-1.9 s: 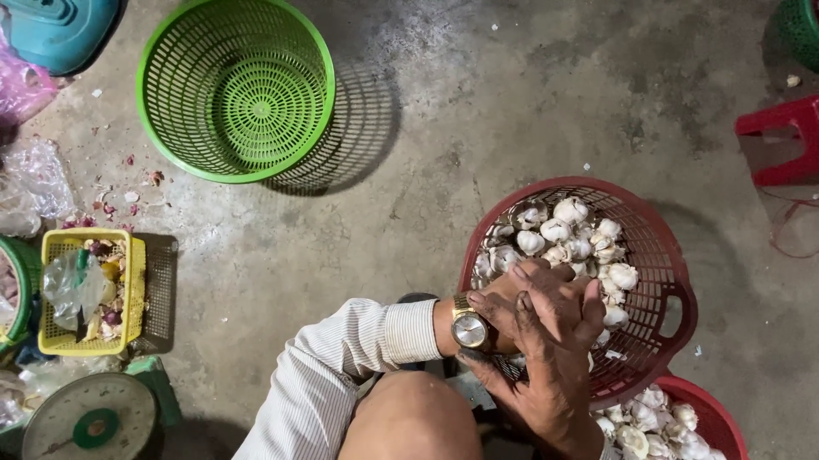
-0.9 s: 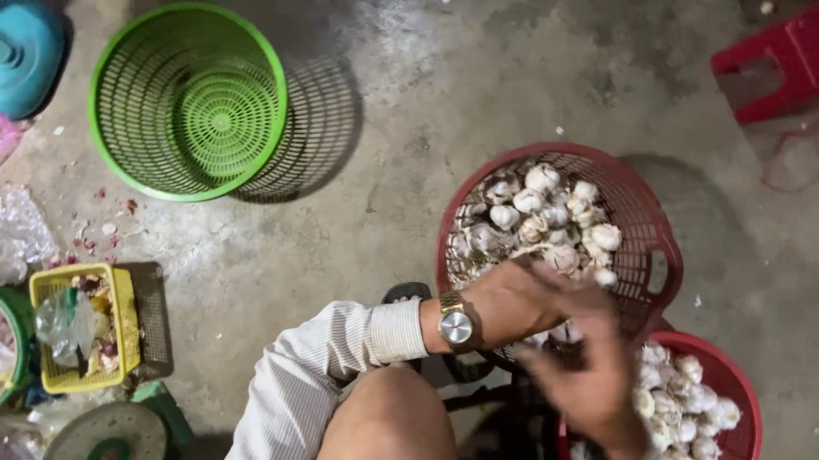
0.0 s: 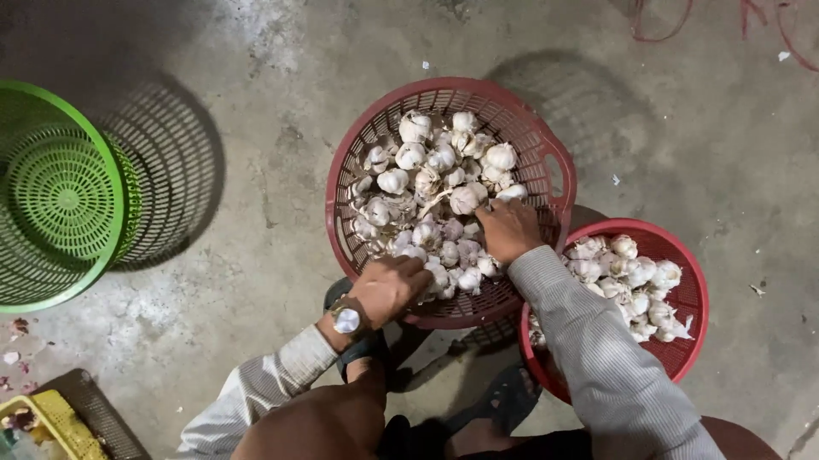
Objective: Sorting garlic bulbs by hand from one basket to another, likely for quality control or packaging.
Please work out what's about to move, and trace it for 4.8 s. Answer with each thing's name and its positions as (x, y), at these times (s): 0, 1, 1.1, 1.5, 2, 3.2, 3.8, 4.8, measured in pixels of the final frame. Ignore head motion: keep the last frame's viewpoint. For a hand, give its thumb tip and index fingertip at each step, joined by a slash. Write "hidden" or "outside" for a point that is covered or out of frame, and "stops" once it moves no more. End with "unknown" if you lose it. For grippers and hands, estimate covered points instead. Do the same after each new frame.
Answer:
cream garlic bulb: hidden (473, 197) (473, 197) (473, 197) (473, 197) (478, 214) (522, 291) hidden
pinkish white garlic bulb: hidden hidden hidden hidden hidden (426, 245) (514, 316) hidden
left hand: (429, 291)/(422, 283) (432, 295)/(423, 285) (428, 296)/(422, 282) (425, 302)/(420, 288) (429, 292)/(426, 282) (435, 273)/(427, 227) (498, 344)/(528, 290) (407, 265)/(405, 249)
right hand: (478, 229)/(480, 217) (498, 229)/(489, 212) (490, 237)/(474, 216) (475, 260)/(474, 249) (466, 274)/(460, 241) (480, 225)/(470, 195) (491, 339)/(516, 268) (488, 240)/(466, 221)

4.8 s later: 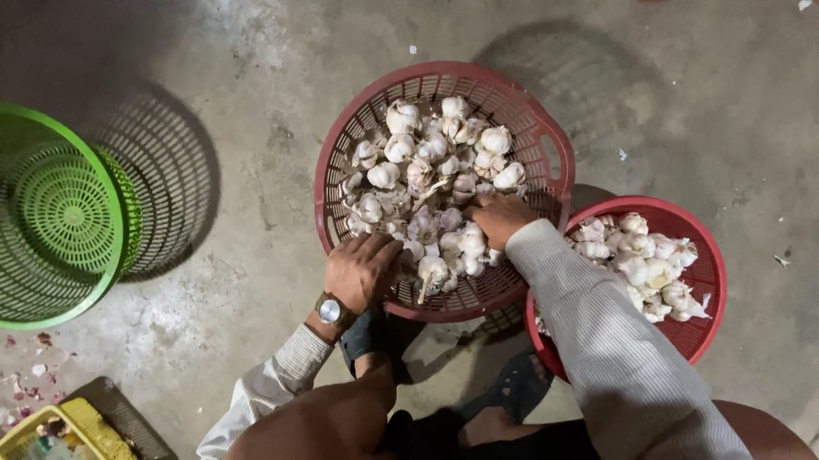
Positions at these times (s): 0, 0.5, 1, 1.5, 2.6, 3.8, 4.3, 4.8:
purple-tinged garlic bulb: hidden (450, 220) (446, 225) (419, 262) (329, 251) (678, 270) hidden hidden
left hand: (403, 261)/(400, 245) (403, 254)/(401, 246) (405, 255)/(401, 249) (432, 276)/(420, 234) (341, 244)/(331, 231) (411, 255)/(414, 239) (405, 257)/(413, 243) (407, 266)/(410, 249)
right hand: (489, 228)/(465, 209) (479, 233)/(478, 221) (437, 238)/(442, 210) (424, 279)/(421, 234) (441, 176)/(442, 149) (656, 294)/(653, 247) (619, 278)/(622, 238) (466, 160)/(456, 147)

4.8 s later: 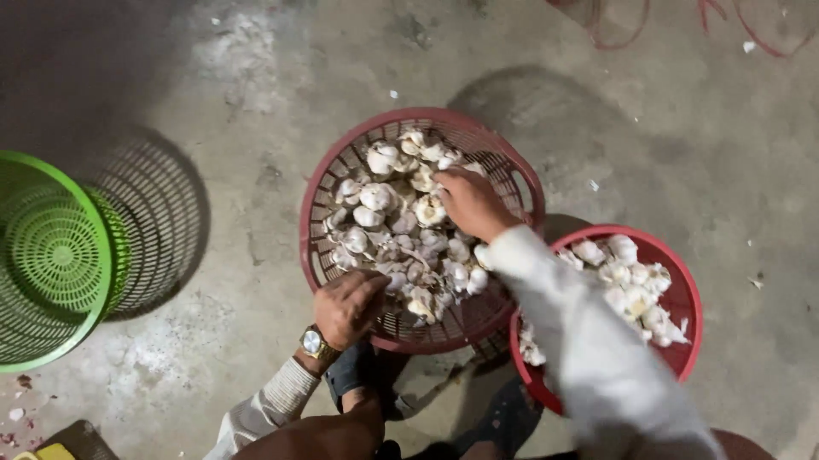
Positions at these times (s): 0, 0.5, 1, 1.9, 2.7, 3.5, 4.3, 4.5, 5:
handful of white garlic bulbs: hidden (414, 199) (414, 179) (375, 232) (413, 174) (387, 201) (571, 303) (564, 309) hidden
right hand: (443, 195)/(433, 184) (409, 206)/(414, 178) (395, 186)/(411, 161) (381, 253)/(374, 219) (393, 180)/(396, 147) (390, 218)/(375, 188) (573, 312)/(549, 277) (583, 311)/(563, 285) (414, 194)/(424, 166)

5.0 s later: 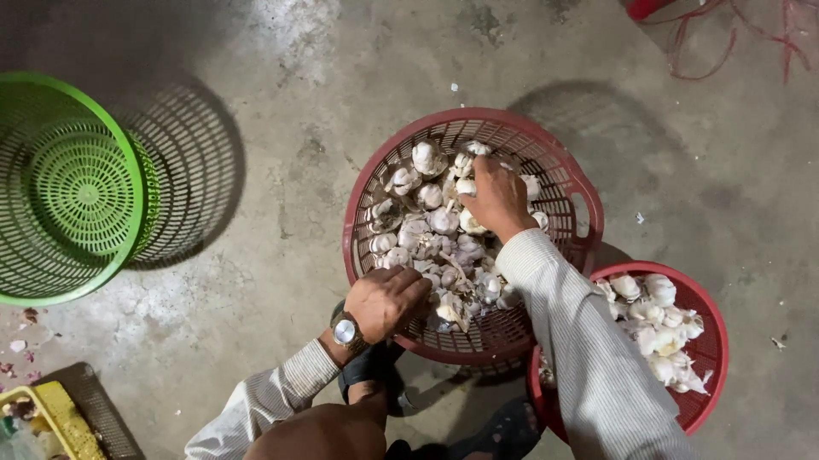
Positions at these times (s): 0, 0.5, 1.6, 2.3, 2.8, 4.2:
handful of cream garlic bulbs: (468, 188) (475, 223) (583, 311) hidden hidden hidden
handful of white garlic bulbs: hidden hidden hidden hidden (466, 197) (477, 185)
left hand: (429, 296)/(429, 283) (428, 298)/(427, 284) (428, 296)/(427, 284) (428, 297)/(428, 286) (422, 295)/(424, 287) (426, 316)/(428, 309)
right hand: (462, 196)/(476, 168) (475, 235)/(468, 206) (602, 329)/(567, 284) (506, 229)/(501, 211) (460, 219)/(456, 199) (463, 204)/(477, 164)

